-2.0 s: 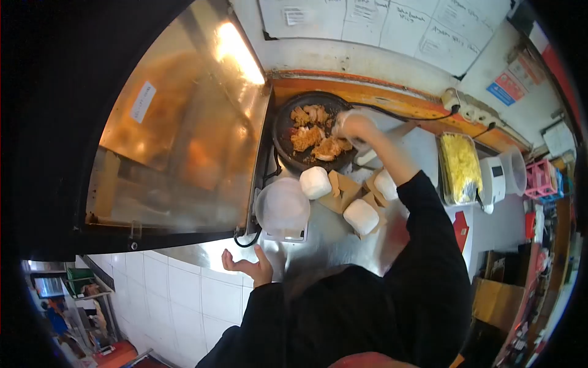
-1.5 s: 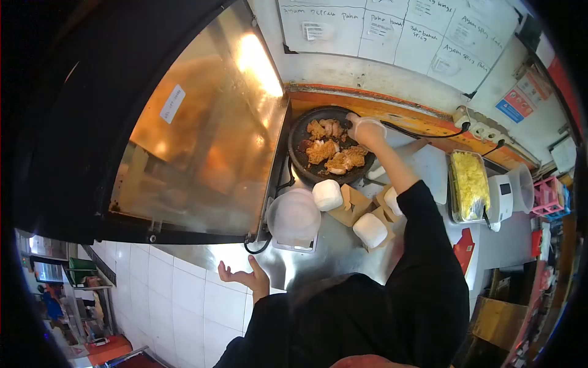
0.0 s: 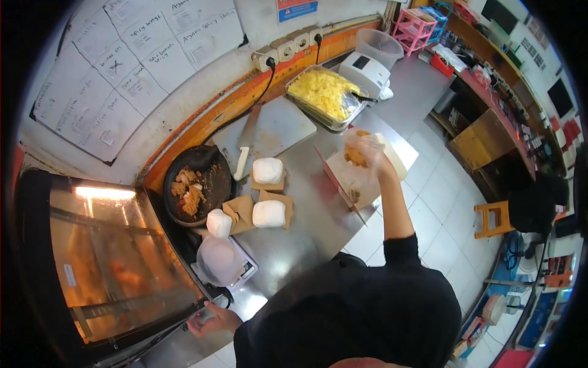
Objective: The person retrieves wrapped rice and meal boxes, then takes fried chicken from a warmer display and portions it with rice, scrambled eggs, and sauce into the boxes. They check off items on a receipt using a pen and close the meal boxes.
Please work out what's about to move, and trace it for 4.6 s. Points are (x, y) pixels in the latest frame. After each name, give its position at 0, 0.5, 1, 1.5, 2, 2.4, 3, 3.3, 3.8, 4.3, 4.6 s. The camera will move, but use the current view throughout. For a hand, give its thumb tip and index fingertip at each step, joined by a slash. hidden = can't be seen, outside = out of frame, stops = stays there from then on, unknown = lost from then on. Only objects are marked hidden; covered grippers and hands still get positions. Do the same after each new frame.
fried chicken piece: (356, 152) hidden hidden hidden hidden (339, 165) stops
smashed fried chicken piece: (191, 200) (191, 200) hidden hidden hidden (363, 90) (368, 150) stops
left hand: (204, 302)/(187, 320) (203, 314)/(187, 333) (228, 362)/outside outside outside (271, 311)/(257, 328) (331, 252)/(311, 275) (380, 189)/(370, 207) (194, 145)/(149, 147) unknown
right hand: (344, 153)/(340, 143) (333, 160)/(330, 152) (184, 219)/(175, 203) (189, 210)/(180, 203) (178, 191)/(180, 191) (362, 111)/(365, 105) (384, 135)/(374, 112) (360, 173)/(334, 135) (400, 173)/(387, 163) (398, 143)/(397, 134) (388, 143)/(386, 133)

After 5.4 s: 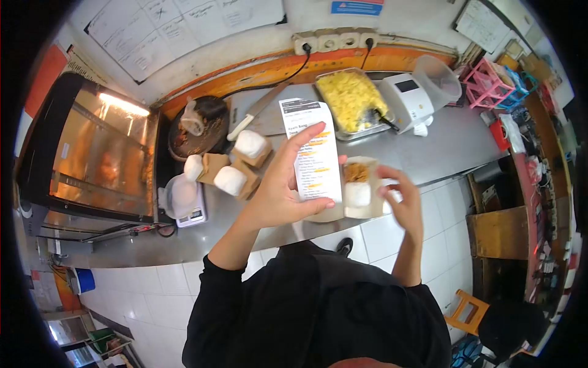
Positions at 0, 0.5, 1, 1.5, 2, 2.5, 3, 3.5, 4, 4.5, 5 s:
printed order receipt: (312, 152) (392, 144) (389, 73) (335, 78) (329, 86) (330, 87) (333, 86) (327, 87) (333, 86) (332, 85) (347, 109)
black serving scoop: (377, 116) (377, 116) (377, 115) (359, 121) (361, 119) (354, 119) (350, 119) (352, 123) (353, 122) (364, 125) (357, 186)
left hand: (333, 204)/(323, 126) (418, 163)/(397, 103) (405, 105)/(417, 70) (358, 90)/(347, 80) (351, 88)/(340, 80) (351, 91)/(341, 78) (354, 93)/(344, 78) (349, 90)/(337, 77) (368, 88)/(341, 76) (364, 83)/(336, 74) (363, 106)/(360, 102)
right hand: (380, 193)/(381, 170) (402, 196)/(392, 190) (415, 128)/(409, 120) (380, 123)/(385, 120) (381, 118)/(382, 117) (369, 115)/(371, 116) (370, 110)/(375, 116) (378, 116)/(377, 118) (373, 112)/(377, 119) (390, 121)/(393, 124) (390, 176)/(378, 172)

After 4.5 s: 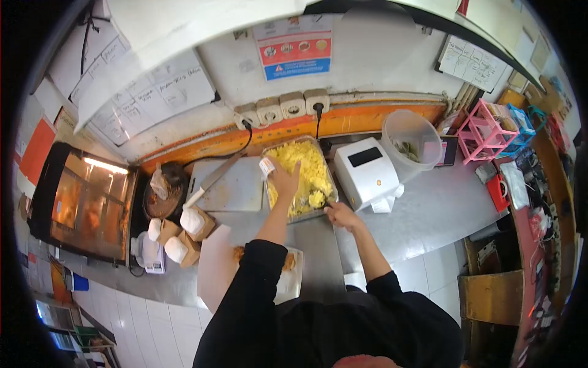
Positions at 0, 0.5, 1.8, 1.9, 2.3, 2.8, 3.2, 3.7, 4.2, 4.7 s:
printed order receipt: (266, 167) (212, 236) (263, 167) (268, 167) (271, 166) (268, 163) (269, 163) (260, 167) (260, 167) (245, 169)
black serving scoop: (318, 200) (288, 277) (305, 191) (305, 189) (298, 189) (313, 192) (299, 189) (303, 189) (293, 188) (316, 203)
left hand: (299, 163)/(268, 155) (219, 233)/(211, 232) (281, 173)/(270, 164) (287, 174)/(278, 163) (288, 174)/(280, 160) (285, 169)/(277, 158) (288, 166)/(277, 156) (276, 167)/(265, 158) (277, 169)/(264, 157) (246, 169)/(241, 158)
right hand: (325, 209)/(328, 212) (304, 274)/(299, 266) (302, 202)/(307, 202) (302, 199)/(307, 200) (301, 191)/(305, 200) (309, 197)/(311, 203) (298, 195)/(301, 200) (299, 198)/(306, 198) (299, 198)/(299, 197) (328, 214)/(334, 215)

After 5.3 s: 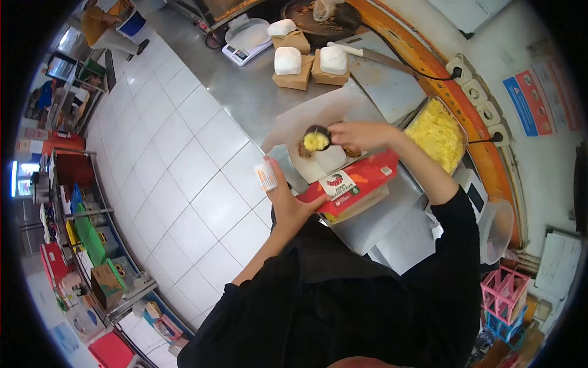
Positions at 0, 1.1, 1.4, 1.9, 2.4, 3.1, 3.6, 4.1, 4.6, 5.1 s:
fried chicken piece: (352, 150) (352, 150) (352, 150) (362, 157) (434, 262) (449, 273) stops
smashed fried chicken piece: (362, 180) (362, 180) (362, 180) (373, 192) (440, 279) hidden hidden hidden (456, 290) (456, 290)
printed order receipt: (266, 176) (247, 113) (287, 119) (335, 130) (429, 240) (445, 249) (473, 237) (511, 254) (484, 289) (457, 288)
black serving scoop: (317, 140) (440, 176) (432, 165) stops
red and white meal box: (321, 147) (321, 147) (318, 136) (337, 160) (415, 262) (439, 283) stops
red and white meal box: (354, 189) (346, 186) (346, 186) (360, 201) (432, 287) (439, 292) (444, 295) stops
small clear bag of greens: hidden hidden hidden hidden hidden hidden (506, 230) (511, 261) (481, 296) hidden
left hand: (327, 196)/(273, 159) (261, 120)/(258, 107) (287, 105)/(296, 112) (340, 149)/(346, 150) (425, 253)/(431, 247) (445, 253)/(450, 244) (467, 249)/(474, 242) (507, 264)/(508, 255) (478, 299)/(478, 295) (446, 302)/(447, 300)
right hand: (335, 145)/(325, 134) (445, 188)/(443, 189) (439, 173)/(438, 175) (377, 216)/(390, 215) (442, 292)/(442, 285) (478, 221)/(479, 217) (506, 235)/(508, 230) (514, 263)/(513, 257) (495, 229)/(495, 228) (507, 243)/(509, 238)

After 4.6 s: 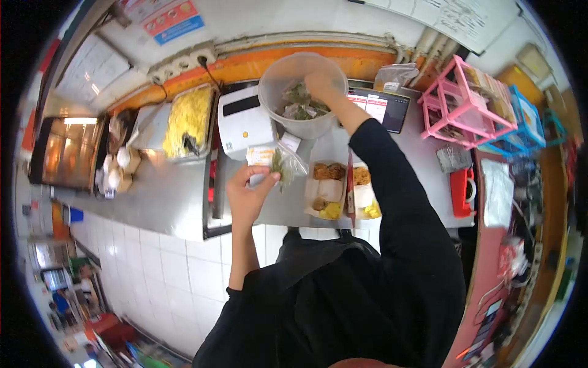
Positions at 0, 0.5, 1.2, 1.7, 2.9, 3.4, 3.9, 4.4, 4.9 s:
printed order receipt: (260, 160) (319, 180) (215, 303) (177, 362) hidden outside outside outside outside
left hand: (274, 176)/(267, 173) (330, 205)/(328, 203) (248, 300)/(221, 296) (184, 361)/(171, 362) outside outside outside outside outside
right hand: (309, 86)/(310, 86) (314, 78)/(314, 71) (295, 189)/(292, 170) (201, 298)/(194, 303) outside outside outside outside outside

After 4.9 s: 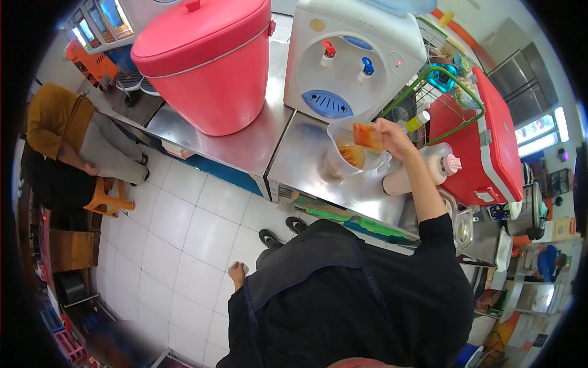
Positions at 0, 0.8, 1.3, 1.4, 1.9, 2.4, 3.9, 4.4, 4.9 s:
printed order receipt: (243, 268) (241, 263) (243, 261) (242, 262) (234, 270) (236, 266) (229, 278) (245, 290) hidden
orange sauce packets: (367, 136) (368, 131) (360, 133) (353, 136) (339, 148) (342, 148) (359, 150) (357, 147) (318, 122)
left hand: (242, 261)/(239, 259) (244, 261)/(237, 257) (246, 261)/(243, 258) (245, 260)/(241, 257) (247, 266)/(239, 263) (243, 262)/(238, 260) (244, 271)/(236, 271) (255, 279)/(252, 281) (261, 290)/(260, 294)
right hand: (378, 129)/(375, 131) (370, 124)/(361, 115) (364, 128)/(360, 126) (358, 134)/(355, 132) (348, 139)/(347, 139) (352, 143)/(352, 143) (369, 142)/(372, 141) (359, 145)/(369, 143) (307, 118)/(302, 120)

